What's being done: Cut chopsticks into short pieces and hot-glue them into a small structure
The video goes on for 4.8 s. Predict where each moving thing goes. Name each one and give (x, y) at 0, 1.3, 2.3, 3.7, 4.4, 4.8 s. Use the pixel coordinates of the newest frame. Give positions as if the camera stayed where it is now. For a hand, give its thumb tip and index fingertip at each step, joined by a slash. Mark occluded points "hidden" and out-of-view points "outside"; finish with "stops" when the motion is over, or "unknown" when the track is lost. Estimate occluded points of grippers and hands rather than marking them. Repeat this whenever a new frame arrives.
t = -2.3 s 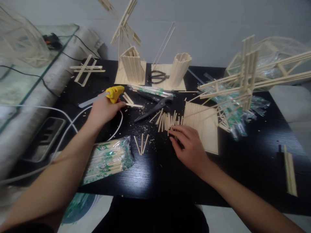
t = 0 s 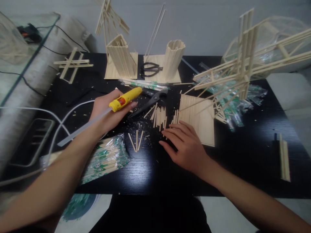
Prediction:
yellow hot glue gun: (125, 99) (127, 101) (130, 104) (131, 104) (132, 106) (147, 120)
pair of short chopstick pieces: hidden (163, 128) (163, 130) (162, 132) (155, 142) (155, 140)
left hand: (134, 104)/(123, 106) (135, 105)/(122, 107) (139, 109)/(127, 110) (139, 110)/(127, 111) (141, 110)/(132, 111) (148, 131)/(145, 125)
right hand: (163, 140)/(161, 133) (165, 139)/(160, 134) (163, 146)/(159, 146) (160, 140)/(162, 121) (156, 154)/(154, 139) (159, 153)/(155, 150)

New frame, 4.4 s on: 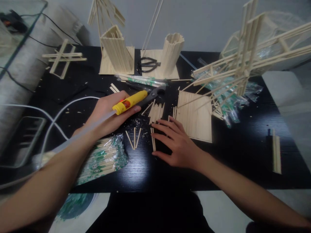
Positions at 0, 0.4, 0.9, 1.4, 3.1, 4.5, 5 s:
yellow hot glue gun: (129, 102) (145, 117) (150, 123) (144, 116) hidden hidden (136, 125)
left hand: (139, 107)/(130, 108) (146, 129)/(143, 122) (149, 132)/(147, 125) (151, 124)/(143, 121) unknown
right hand: (155, 151)/(153, 136) (157, 150)/(153, 147) (158, 150)/(153, 148) (158, 149)/(152, 149) (158, 150)/(152, 148) (158, 151)/(153, 152) (159, 151)/(154, 152)

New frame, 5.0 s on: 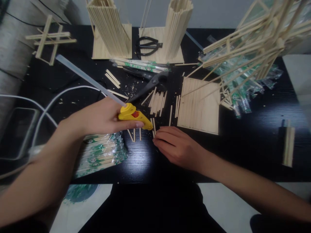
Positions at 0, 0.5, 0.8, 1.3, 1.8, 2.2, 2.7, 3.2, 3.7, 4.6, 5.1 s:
yellow hot glue gun: (135, 116) (133, 113) (132, 111) (135, 117) (131, 108) (131, 107) (123, 90) (125, 80) (133, 87) stops

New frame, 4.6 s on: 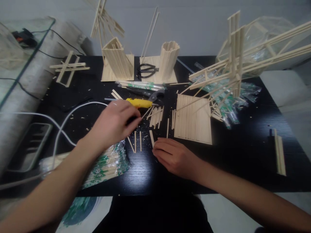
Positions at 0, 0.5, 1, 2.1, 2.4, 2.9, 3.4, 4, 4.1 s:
left hand: (140, 119)/(139, 118) (151, 131)/(148, 132) (151, 132)/(150, 133) (151, 132)/(151, 131) (151, 132)/(150, 131) (151, 132)/(151, 131) (151, 134)/(151, 131) (150, 134)/(155, 131) (150, 133)/(154, 131)

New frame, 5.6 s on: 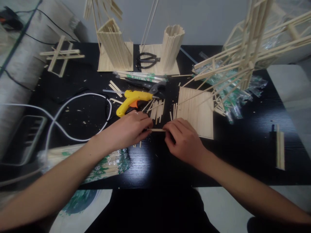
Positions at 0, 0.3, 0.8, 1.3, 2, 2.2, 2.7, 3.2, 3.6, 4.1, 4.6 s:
left hand: (150, 130)/(150, 130) (152, 131)/(152, 130) (153, 132)/(152, 134) (154, 132)/(152, 134) (149, 132)/(151, 130) (149, 133)/(150, 129) (150, 129)/(150, 129) (154, 129)/(152, 131) (154, 125)/(151, 127) (154, 127)/(152, 130) (152, 123)/(150, 125)
right hand: (168, 131)/(162, 131) (161, 132)/(160, 133) stops

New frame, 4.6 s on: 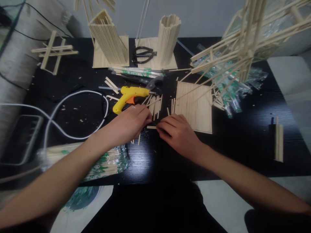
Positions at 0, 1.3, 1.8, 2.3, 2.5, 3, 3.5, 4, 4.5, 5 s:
yellow hot glue gun: (132, 93) (132, 93) (132, 93) (132, 93) (132, 93) (132, 93) (132, 93) (132, 93) (131, 93) (124, 81)
pair of short chopstick pieces: (153, 127) (153, 127) (154, 127) (152, 127) (153, 128) (153, 124) (139, 100) (107, 82) (115, 81) hidden
short chopstick piece: (168, 112) (168, 112) (168, 112) (168, 112) (168, 112) (168, 112) (168, 112) (168, 117) (162, 114) (162, 116)
left hand: (149, 119)/(148, 122) (150, 118)/(148, 115) (152, 127)/(149, 130) (149, 128)/(150, 126) (150, 128)/(149, 128) (153, 126)/(152, 123) (127, 94)/(126, 98) (100, 81)/(97, 78) (124, 92)/(116, 103) (127, 94)/(120, 96)
right hand: (158, 128)/(158, 130) (159, 128)/(158, 129) (159, 128)/(157, 130) (159, 129)/(158, 131) (159, 129)/(158, 130) (159, 126)/(158, 127) (164, 123)/(162, 126) (166, 121)/(163, 115) (166, 122)/(161, 118) (163, 123)/(163, 109)

